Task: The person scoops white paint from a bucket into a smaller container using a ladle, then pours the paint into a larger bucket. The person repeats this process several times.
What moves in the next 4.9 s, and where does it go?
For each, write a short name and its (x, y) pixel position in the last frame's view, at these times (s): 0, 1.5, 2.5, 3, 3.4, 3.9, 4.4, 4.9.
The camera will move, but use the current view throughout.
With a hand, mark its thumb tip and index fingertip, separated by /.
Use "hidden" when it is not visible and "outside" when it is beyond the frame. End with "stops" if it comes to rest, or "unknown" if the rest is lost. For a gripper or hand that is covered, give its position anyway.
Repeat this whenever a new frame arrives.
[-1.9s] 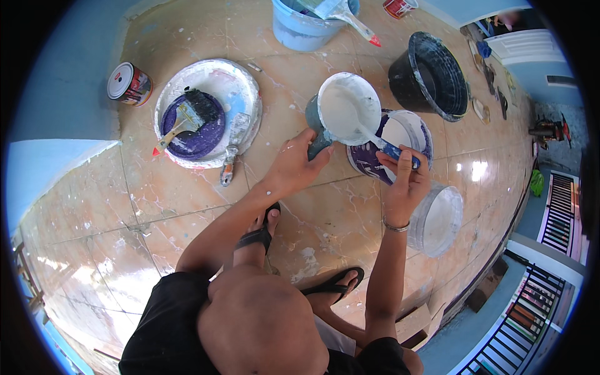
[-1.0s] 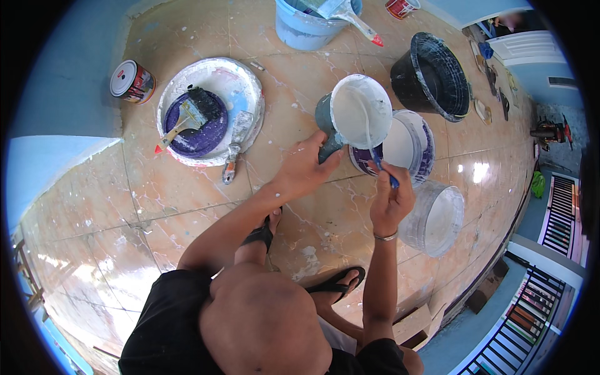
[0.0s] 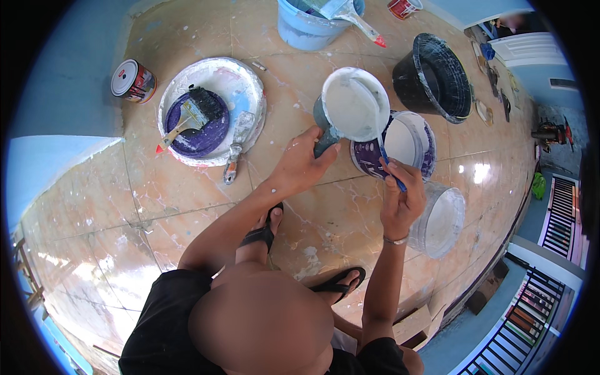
teal plastic dipper with handle: (352, 107) (350, 113) (334, 99) (357, 80) (377, 79) (385, 70) (390, 67) (397, 66)
paint-coated ladle with blue handle: (379, 133) (430, 172) (413, 172) stops
black plastic bucket: (433, 79) (433, 79) (433, 79) (433, 79) (434, 81) (448, 90) (444, 97) (453, 94)
left hand: (336, 146)/(325, 145) (336, 150)/(326, 154) (317, 135)/(308, 138) (337, 107)/(327, 111) (364, 103)/(352, 108) (379, 91)/(369, 97) (384, 90)/(376, 92) (426, 93)/(413, 89)
right hand: (393, 174)/(396, 167) (457, 220)/(451, 208) (470, 146)/(474, 151) (455, 99)/(450, 104) (450, 109)/(449, 104) (461, 119)/(464, 114) (458, 130)/(458, 125) (462, 129)/(462, 124)

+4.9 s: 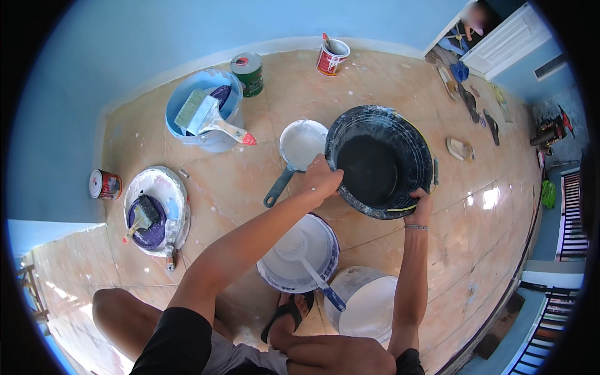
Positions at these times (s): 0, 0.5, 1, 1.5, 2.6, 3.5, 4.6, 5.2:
left hand: (343, 169)/(331, 167) (343, 176)/(337, 173) (343, 178)/(337, 175) (341, 176)/(338, 174) (353, 178)/(340, 171) (340, 175)/(334, 174) (350, 174)/(335, 168) (313, 170)/(291, 157)
right hand: (412, 192)/(413, 186) (427, 192)/(429, 186) (432, 188)/(433, 182) (440, 180)/(439, 171) (426, 201)/(424, 187) (439, 185)/(439, 174) (424, 193)/(422, 181) (448, 203)/(448, 208)

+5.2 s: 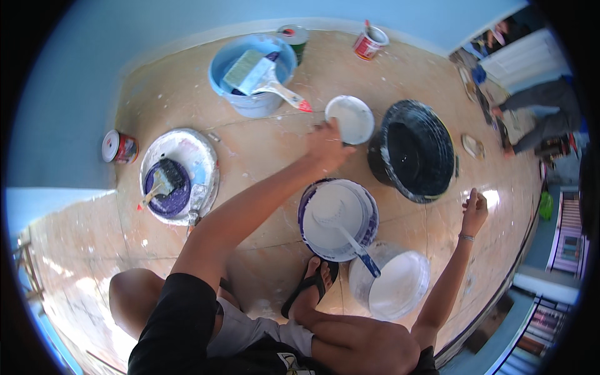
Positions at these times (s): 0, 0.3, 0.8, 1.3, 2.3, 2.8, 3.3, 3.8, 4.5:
teal plastic dipper with handle: (350, 121) (341, 124) (296, 147) (291, 176) (273, 181) (253, 178) (255, 179) (254, 175) (256, 172)
paint-coated ladle with blue handle: (350, 239) (350, 239) (343, 244) (373, 260) (289, 207) (261, 201) (262, 201) (262, 198) (264, 193)
left hand: (353, 145)/(333, 130) (320, 146)/(314, 144) (269, 174)/(262, 175) (267, 215)/(259, 211) (256, 219)/(251, 217) (244, 214)/(243, 214) (248, 215)/(243, 214) (246, 211)/(243, 210) (245, 207)/(244, 205)
right hand: (467, 189)/(465, 195) (358, 264)/(375, 248) (351, 268)/(360, 261) (391, 282)/(396, 279) (310, 212)/(311, 200) (289, 211)/(286, 201) (280, 209)/(283, 200) (293, 218)/(293, 205) (279, 201)/(284, 193)

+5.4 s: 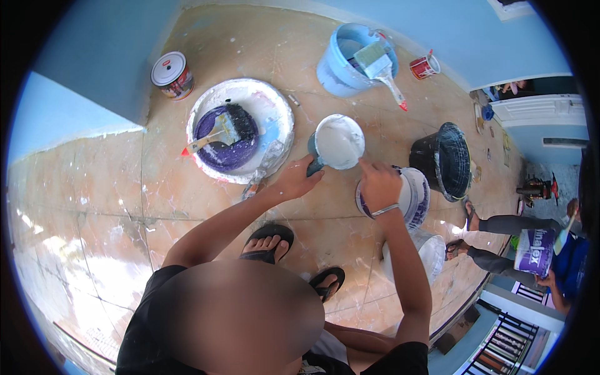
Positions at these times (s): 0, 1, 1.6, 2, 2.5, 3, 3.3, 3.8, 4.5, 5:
teal plastic dipper with handle: (337, 143) (328, 145) (327, 140) (325, 141) (325, 141) (336, 147) (338, 148) stops
paint-coated ladle with blue handle: (354, 156) (366, 164) (353, 159) (356, 162) (370, 176) (354, 171) (356, 172) (377, 177) (374, 176) (371, 185)
left hand: (323, 172)/(314, 168) (319, 180)/(304, 168) (312, 175)/(300, 167) (309, 175)/(300, 161) (308, 175)/(299, 164) (322, 184)/(309, 170) (324, 184)/(311, 172) (334, 193)/(320, 183) (331, 185)/(319, 178) (330, 183)/(319, 177)
right hand: (367, 171)/(363, 161) (372, 181)/(374, 173) (353, 174)/(355, 170) (347, 182)/(350, 179) (366, 195)/(370, 189) (354, 183)/(358, 179) (361, 187)/(363, 183) (380, 199)/(384, 190) (374, 210)/(378, 199) (372, 218)/(375, 207)

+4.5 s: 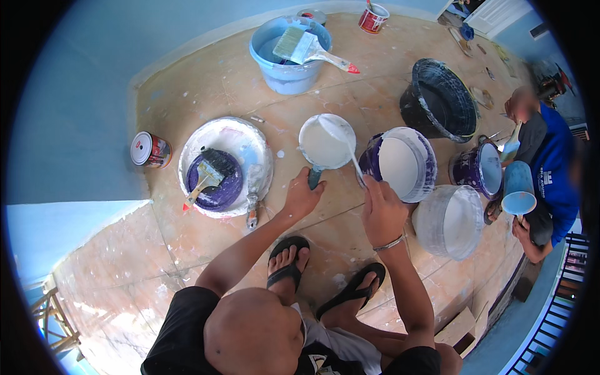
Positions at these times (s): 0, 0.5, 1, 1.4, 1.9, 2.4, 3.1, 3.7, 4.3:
teal plastic dipper with handle: (326, 143) (324, 140) (324, 146) (324, 146) (324, 146) (324, 146) (322, 143) (318, 143) (307, 137)
paint-coated ladle with blue handle: (353, 157) (354, 167) (343, 160) (334, 166) (355, 155) (341, 159) (352, 157) (354, 179) (417, 198)
left hand: (324, 183)/(310, 180) (324, 180)/(310, 179) (313, 184)/(301, 179) (313, 184)/(301, 179) (314, 185)/(301, 182) (314, 184)/(302, 178) (319, 180)/(309, 181) (309, 182)/(306, 187) (252, 166)/(253, 171)
right hand: (370, 191)/(368, 179) (371, 201)/(368, 188) (352, 178)/(350, 168) (347, 175)/(347, 170) (373, 179)/(370, 169) (351, 171)/(350, 168) (362, 187)/(363, 175) (364, 210)/(366, 198) (428, 208)/(427, 202)

